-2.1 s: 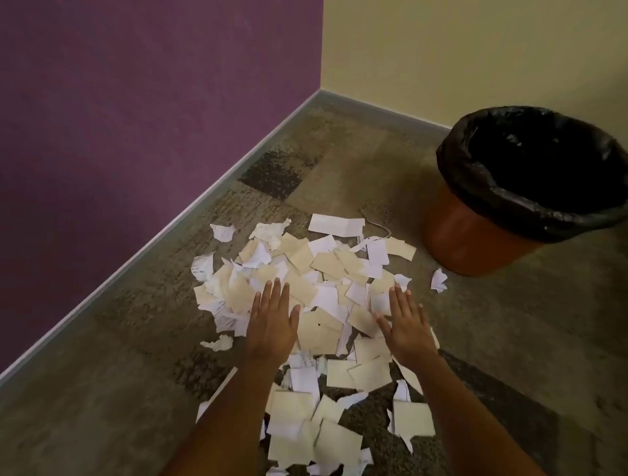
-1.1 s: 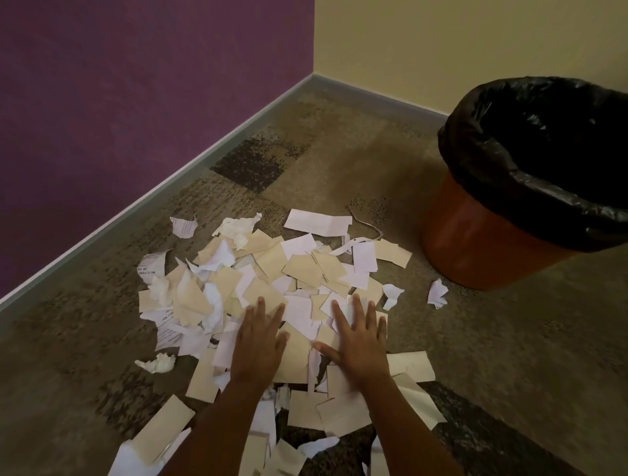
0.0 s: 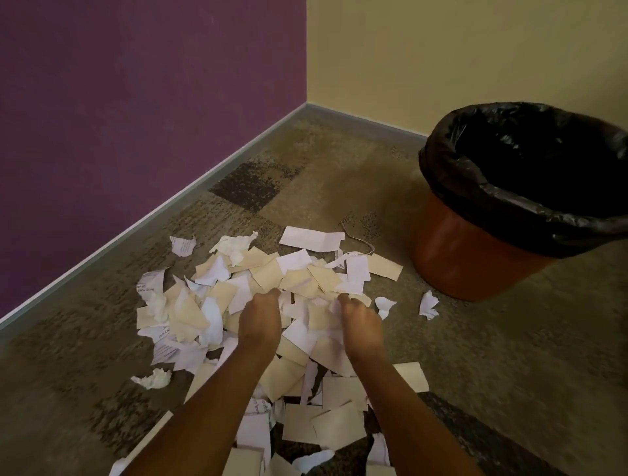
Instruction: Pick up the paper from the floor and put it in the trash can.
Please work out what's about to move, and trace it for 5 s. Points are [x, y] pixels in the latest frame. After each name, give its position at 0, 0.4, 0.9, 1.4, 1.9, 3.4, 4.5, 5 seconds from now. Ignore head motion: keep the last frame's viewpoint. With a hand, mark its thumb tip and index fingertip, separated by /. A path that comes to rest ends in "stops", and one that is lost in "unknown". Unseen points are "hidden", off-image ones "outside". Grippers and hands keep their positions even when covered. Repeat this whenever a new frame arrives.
handful of white and cream paper scraps: [283, 306] [301, 249] [417, 118] [510, 176] hidden hidden hidden hidden
handful of white and cream paper scraps: [330, 312] [375, 281] [541, 106] [600, 135] hidden hidden hidden hidden
handful of white and cream paper scraps: hidden hidden hidden hidden hidden [281, 354] [305, 270] [524, 125]
handful of white and cream paper scraps: hidden hidden hidden hidden hidden [317, 342] [403, 221] outside
left hand: [267, 304]/[274, 289] [299, 256]/[285, 248] [425, 114]/[405, 109] [524, 154]/[486, 155] [514, 132]/[496, 136] [297, 371]/[274, 335] [293, 257]/[283, 248] [509, 101]/[505, 95]
right hand: [348, 311]/[343, 295] [393, 267]/[400, 254] [565, 91]/[579, 80] outside [578, 139]/[565, 132] [318, 362]/[321, 324] [386, 240]/[408, 218] [597, 114]/outside

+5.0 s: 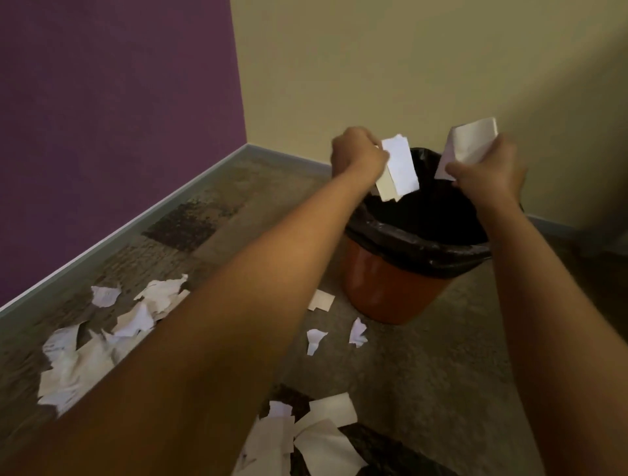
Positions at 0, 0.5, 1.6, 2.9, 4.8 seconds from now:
handful of white and cream paper scraps: [469, 145] [428, 193] hidden hidden hidden
handful of cream paper scraps: hidden hidden [189, 318] [197, 310] [388, 218]
handful of white and cream paper scraps: hidden hidden [263, 314] [231, 336] [436, 187]
left hand: [379, 150]/[378, 145] [410, 182]/[397, 182] [189, 319]/[154, 316] [196, 313]/[177, 323] [408, 182]/[372, 182]
right hand: [447, 159]/[479, 150] [435, 198]/[448, 189] [255, 316]/[278, 286] [244, 321]/[232, 304] [449, 178]/[467, 173]

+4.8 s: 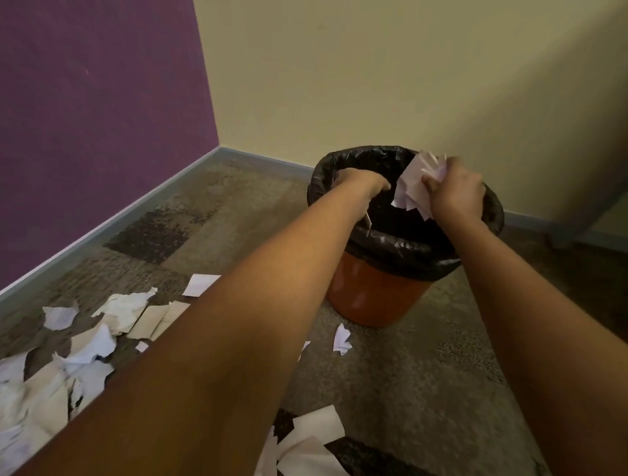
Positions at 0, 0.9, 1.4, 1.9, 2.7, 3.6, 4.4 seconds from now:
handful of cream paper scraps: hidden hidden [193, 449] [194, 436] [187, 384] [393, 189] hidden
handful of white and cream paper scraps: hidden [306, 470] outside outside [275, 421] [441, 148] [396, 204]
left hand: [387, 180]/[350, 181] [229, 276]/[229, 270] [208, 432]/[163, 409] [222, 445]/[188, 412] [172, 391]/[162, 371] [368, 183]/[361, 173] [357, 187]/[366, 184]
right hand: [429, 174]/[446, 168] [287, 240]/[294, 243] [263, 438]/[305, 386] outside/[260, 406] [276, 362]/[283, 350] [446, 106]/[453, 101] [389, 183]/[393, 178]

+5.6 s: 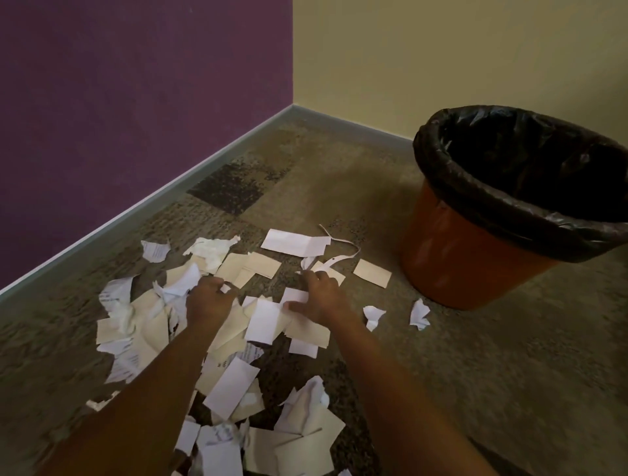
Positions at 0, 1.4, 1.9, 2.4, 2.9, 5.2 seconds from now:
handful of cream paper scraps: [229, 329] [240, 313] [330, 191] [545, 136] hidden hidden
handful of white and cream paper scraps: [285, 314] [292, 283] [500, 80] outside [544, 156] hidden
pile of torn white and cream paper: [226, 353] [226, 353] [226, 353] [226, 353] [226, 353] [224, 404]
left hand: [234, 290]/[223, 284] [259, 299]/[235, 274] [323, 173]/[320, 164] [488, 118]/[498, 112] [481, 147]/[456, 147] [150, 421]/[127, 427]
right hand: [284, 304]/[303, 271] [291, 291]/[304, 268] [487, 105]/[497, 92] outside [564, 153]/[574, 137] outside

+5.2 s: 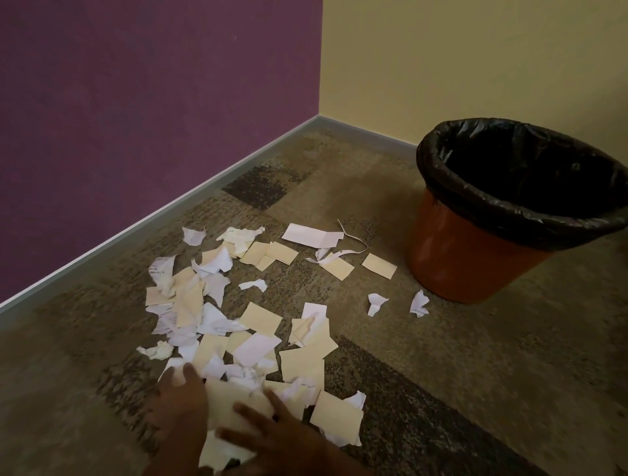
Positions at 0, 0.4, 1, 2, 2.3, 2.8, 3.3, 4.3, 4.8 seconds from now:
handful of white and cream paper scraps: hidden [225, 344] [228, 343] [244, 310] [240, 310] [244, 287] [332, 168] hidden hidden
handful of white and cream paper scraps: hidden hidden hidden [279, 321] [273, 322] [331, 259] [494, 125] [520, 167] hidden
pile of torn white and cream paper: [245, 348] [233, 329] [231, 330] [235, 299] [232, 295] [213, 274] stops
left hand: [186, 365]/[167, 371] [176, 358]/[176, 368] [174, 357]/[179, 365] [252, 317]/[236, 325] [249, 322]/[239, 325] [241, 291]/[231, 298] [324, 169]/[309, 166] [489, 155]/[455, 156] [369, 169]/[371, 166]
right hand: [247, 465]/[228, 446] [228, 419]/[219, 397] [225, 435]/[215, 414] [268, 347]/[279, 304] [290, 364]/[278, 331] [336, 259]/[338, 258] [491, 129]/[487, 140] [535, 163]/[540, 164] [480, 133]/[480, 126]

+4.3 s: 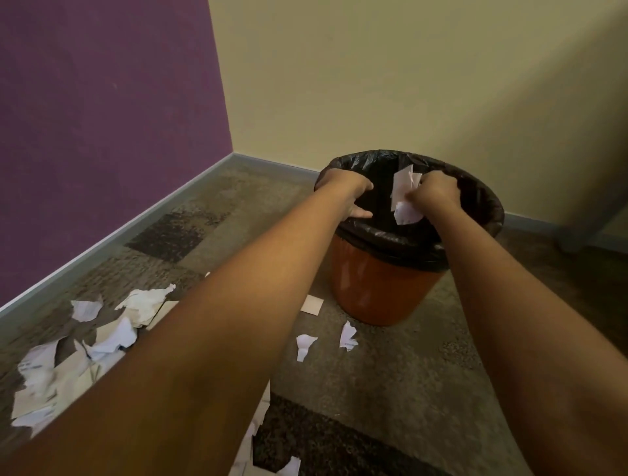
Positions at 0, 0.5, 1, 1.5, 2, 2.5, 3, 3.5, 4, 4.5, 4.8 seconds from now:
handful of printed and crumpled paper scraps: [198, 406] [198, 406] [198, 406] [191, 404] [191, 401] [180, 350] [225, 260] [345, 165] [389, 216] [382, 229] hidden
handful of white and cream paper scraps: [245, 403] [245, 403] [245, 403] [221, 406] [225, 400] [263, 335] [370, 174] [437, 184] [432, 188] [402, 216] hidden
left hand: [371, 189]/[347, 190] [264, 215]/[267, 210] [180, 355]/[156, 354] [204, 385]/[147, 394] [188, 391]/[182, 396] [165, 349]/[164, 352] [209, 255]/[203, 253] [330, 162]/[318, 158] [384, 193]/[368, 187] [375, 185]/[368, 183] [348, 170]/[350, 165]
right hand: [415, 190]/[421, 189] [352, 174]/[353, 167] [226, 372]/[254, 334] [205, 435]/[226, 366] [217, 404]/[234, 361] [260, 318]/[270, 306] [368, 154]/[383, 157] [444, 168]/[453, 172] [434, 172]/[446, 169] [398, 189]/[410, 180] [392, 161]/[393, 160]

